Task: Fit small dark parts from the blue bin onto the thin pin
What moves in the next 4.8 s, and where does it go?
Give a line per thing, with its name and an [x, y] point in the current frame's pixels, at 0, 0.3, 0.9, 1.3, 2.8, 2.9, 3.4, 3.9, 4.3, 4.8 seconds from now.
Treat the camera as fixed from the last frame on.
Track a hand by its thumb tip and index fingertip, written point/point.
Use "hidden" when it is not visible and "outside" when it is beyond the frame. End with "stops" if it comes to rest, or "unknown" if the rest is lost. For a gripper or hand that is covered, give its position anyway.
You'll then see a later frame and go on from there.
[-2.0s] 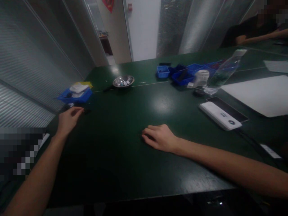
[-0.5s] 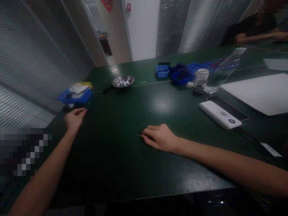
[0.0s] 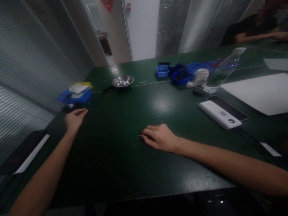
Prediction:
left hand: [87, 112]/[84, 110] [87, 112]/[84, 111] [86, 113]/[86, 111] [88, 116]/[89, 114] [87, 113]/[88, 112] [87, 113]/[88, 111] [86, 113]/[88, 112] [87, 116]/[86, 112] [89, 115]/[87, 110] [89, 115]/[87, 110]

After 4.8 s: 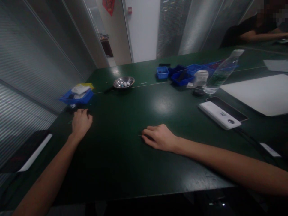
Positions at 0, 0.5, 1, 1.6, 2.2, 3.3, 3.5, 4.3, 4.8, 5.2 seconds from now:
small black plastic part: [88, 115] [88, 115] [88, 115] [88, 115] [88, 115] [88, 114] [88, 114] [131, 133] stops
left hand: [91, 115]/[88, 110] [91, 115]/[89, 109] [91, 115]/[89, 110] [91, 115]/[89, 110] [91, 115]/[89, 110] [90, 114]/[90, 110] [90, 114]/[91, 110] [133, 137]/[138, 127] [134, 139]/[138, 132] [133, 138]/[135, 134]

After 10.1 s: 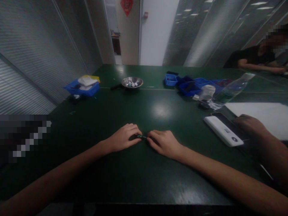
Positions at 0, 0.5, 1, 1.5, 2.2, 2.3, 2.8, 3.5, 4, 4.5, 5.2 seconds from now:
small black plastic part: [136, 136] [135, 136] [135, 136] [138, 137] [138, 138] [138, 138] [138, 139] [138, 136] [137, 133] [132, 126] [92, 106]
left hand: [140, 141]/[141, 137] [140, 140]/[140, 137] [140, 140]/[140, 137] [142, 141]/[142, 139] [144, 141]/[142, 141] [144, 142]/[143, 142] [144, 145]/[143, 141] [141, 140]/[143, 137] [140, 137]/[142, 133] [135, 128]/[136, 125] [96, 107]/[93, 106]

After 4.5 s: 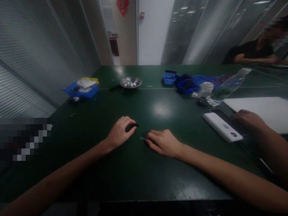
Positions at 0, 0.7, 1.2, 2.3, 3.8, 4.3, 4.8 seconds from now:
small black plastic part: [132, 126] [92, 108] [96, 108] stops
left hand: [135, 128]/[136, 125] [96, 108]/[94, 107] [100, 108]/[97, 104] [143, 142]/[144, 137] [96, 106]/[95, 106] [98, 108]/[95, 107] [97, 108]/[95, 107]

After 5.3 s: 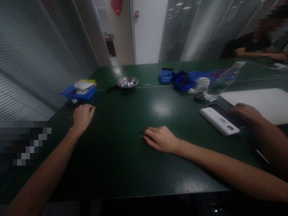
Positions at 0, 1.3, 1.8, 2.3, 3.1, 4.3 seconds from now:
small black plastic part: hidden [91, 110] [110, 112] [131, 130] [132, 135] [135, 135]
left hand: [96, 110]/[95, 109] [96, 109]/[93, 108] [114, 113]/[114, 111] [135, 134]/[137, 131] [136, 139]/[138, 136] [140, 139]/[140, 137]

